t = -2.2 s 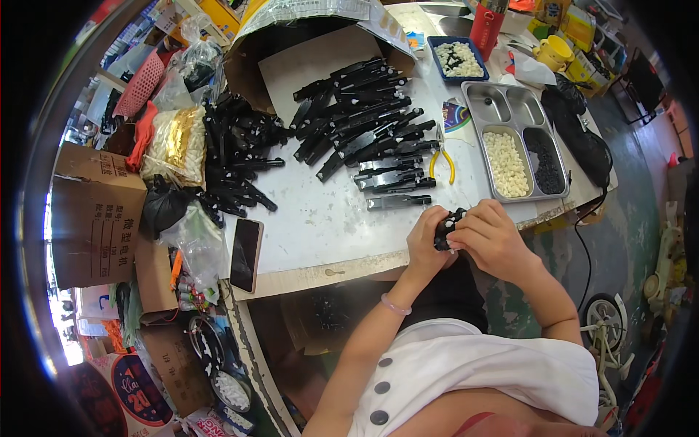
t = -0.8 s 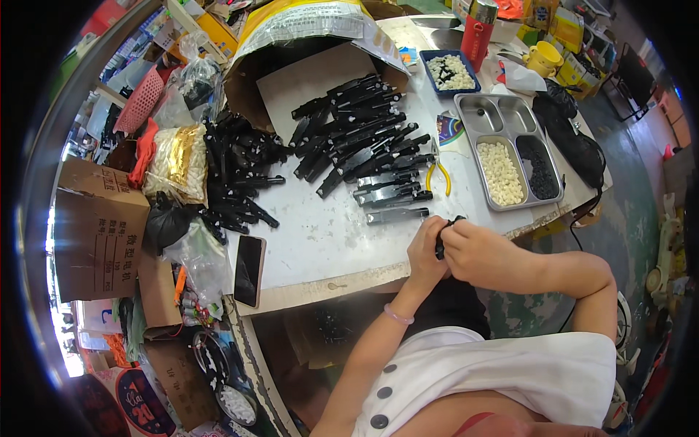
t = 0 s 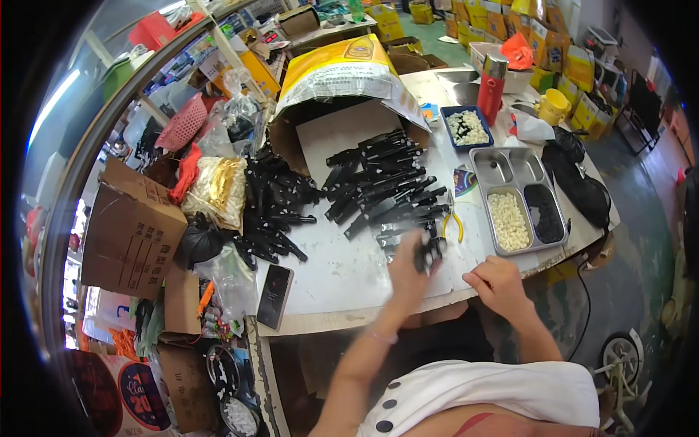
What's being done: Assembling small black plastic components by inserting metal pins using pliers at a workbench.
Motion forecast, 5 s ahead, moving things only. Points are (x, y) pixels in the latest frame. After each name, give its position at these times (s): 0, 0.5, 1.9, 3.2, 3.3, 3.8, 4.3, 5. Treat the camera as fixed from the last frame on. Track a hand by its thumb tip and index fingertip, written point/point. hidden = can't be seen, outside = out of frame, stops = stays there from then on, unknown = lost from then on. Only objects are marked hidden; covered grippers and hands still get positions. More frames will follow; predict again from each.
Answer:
bundle of black plastic parts: (428, 252) (382, 144) hidden hidden hidden hidden hidden hidden
bundle of black plastic parts: hidden hidden (273, 192) (361, 274) (373, 277) (380, 289) (433, 288) (437, 287)
left hand: (436, 251)/(419, 228) (418, 153)/(389, 122) (282, 206)/(290, 177) (385, 277)/(364, 258) (383, 278)/(371, 261) (404, 286)/(383, 269) (446, 287)/(433, 266) (452, 284)/(440, 269)
right hand: (462, 282)/(474, 285) (449, 298)/(459, 299) (410, 312)/(421, 311) (365, 298)/(367, 250) (368, 300)/(371, 254) (480, 244)/(487, 224) (534, 215)/(535, 212) (534, 214)/(536, 213)

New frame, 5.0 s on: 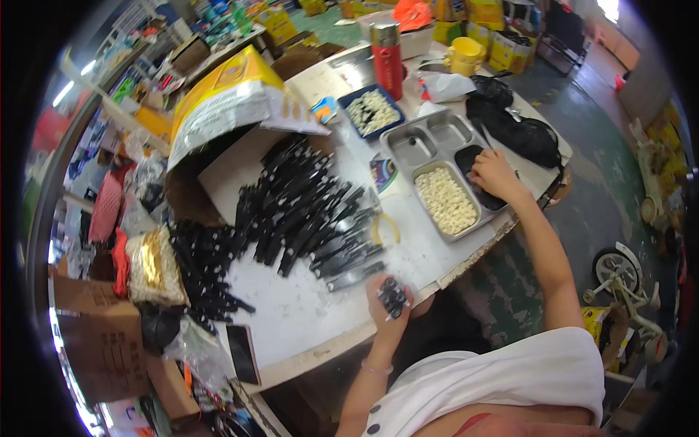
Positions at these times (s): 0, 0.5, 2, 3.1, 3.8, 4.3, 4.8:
bundle of black plastic parts: (392, 296) (397, 294) (407, 291) (398, 295) (401, 294) (407, 290) (407, 289)
right hand: (476, 178)/(478, 177) (482, 179)/(484, 175) (422, 269)/(405, 275) (476, 172)/(477, 167) (479, 177)/(481, 173) (416, 290)/(412, 283) (431, 292)/(418, 288)

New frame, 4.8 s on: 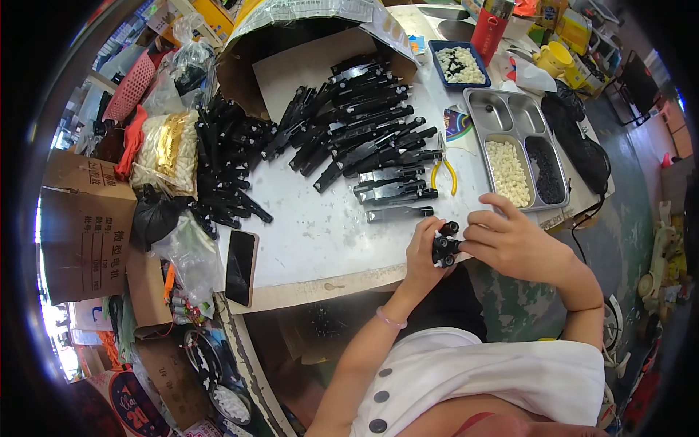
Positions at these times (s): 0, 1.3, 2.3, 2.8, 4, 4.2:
bundle of black plastic parts: (446, 245) (429, 250) (446, 245) (445, 246) (431, 250) (431, 249)
right hand: (481, 253)/(470, 244) (527, 164)/(529, 162) (536, 166)/(539, 165) (467, 234)/(469, 225) (466, 247)/(452, 246) (532, 167)/(533, 158)

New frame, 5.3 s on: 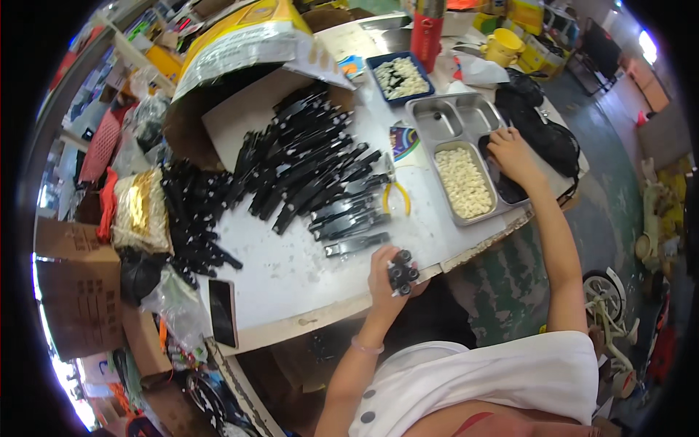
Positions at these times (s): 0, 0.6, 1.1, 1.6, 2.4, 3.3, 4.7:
right hand: (492, 158)/(491, 151) (494, 159)/(495, 155) (423, 283)/(421, 279) (433, 287)/(418, 281) (480, 185)/(478, 179) (475, 177)/(478, 175) (408, 276)/(406, 265)

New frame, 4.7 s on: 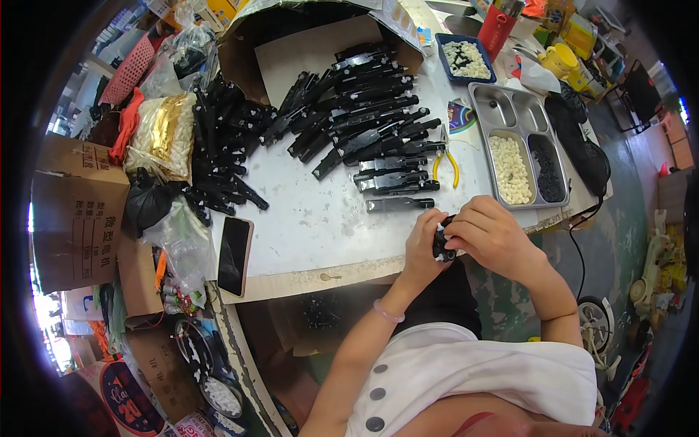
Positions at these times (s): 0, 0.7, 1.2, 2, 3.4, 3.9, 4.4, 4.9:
left hand: (457, 243)/(443, 213) (454, 243)/(441, 212) (446, 233)/(438, 215) (445, 241)/(436, 215) (453, 246)/(444, 215) (456, 246)/(449, 218) (449, 240)/(439, 218) (451, 241)/(442, 216)
right hand: (453, 244)/(456, 232) (462, 242)/(457, 233) (448, 257)/(449, 248) (509, 167)/(513, 164) (464, 229)/(472, 222) (477, 248)/(476, 235) (507, 166)/(512, 165) (507, 198)/(501, 192)

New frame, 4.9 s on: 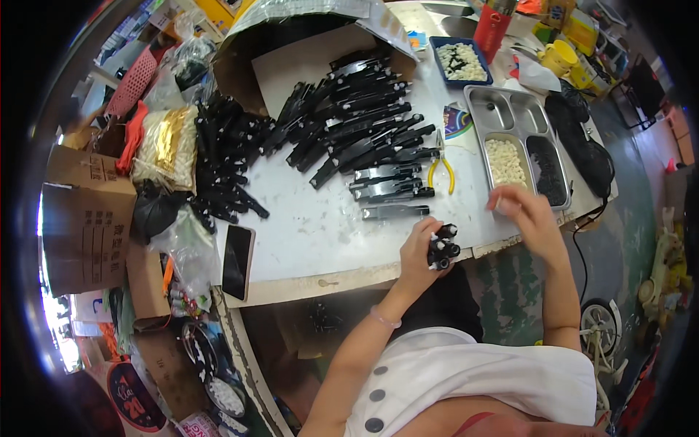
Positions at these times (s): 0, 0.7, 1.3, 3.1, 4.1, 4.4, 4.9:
bundle of black plastic parts: (442, 247) (444, 247) (431, 244) (444, 243) (411, 239) (351, 81) hidden
left hand: (448, 247)/(437, 223) (454, 251)/(440, 222) (446, 247)/(431, 221) (456, 251)/(438, 220) (428, 237)/(406, 207) (354, 107)/(355, 72) (325, 109)/(308, 70)
right hand: (502, 204)/(496, 198) (466, 257)/(464, 247) (465, 246)/(472, 241) (447, 269)/(453, 261) (441, 252)/(456, 252) (434, 239)/(444, 243) (432, 239)/(446, 246)

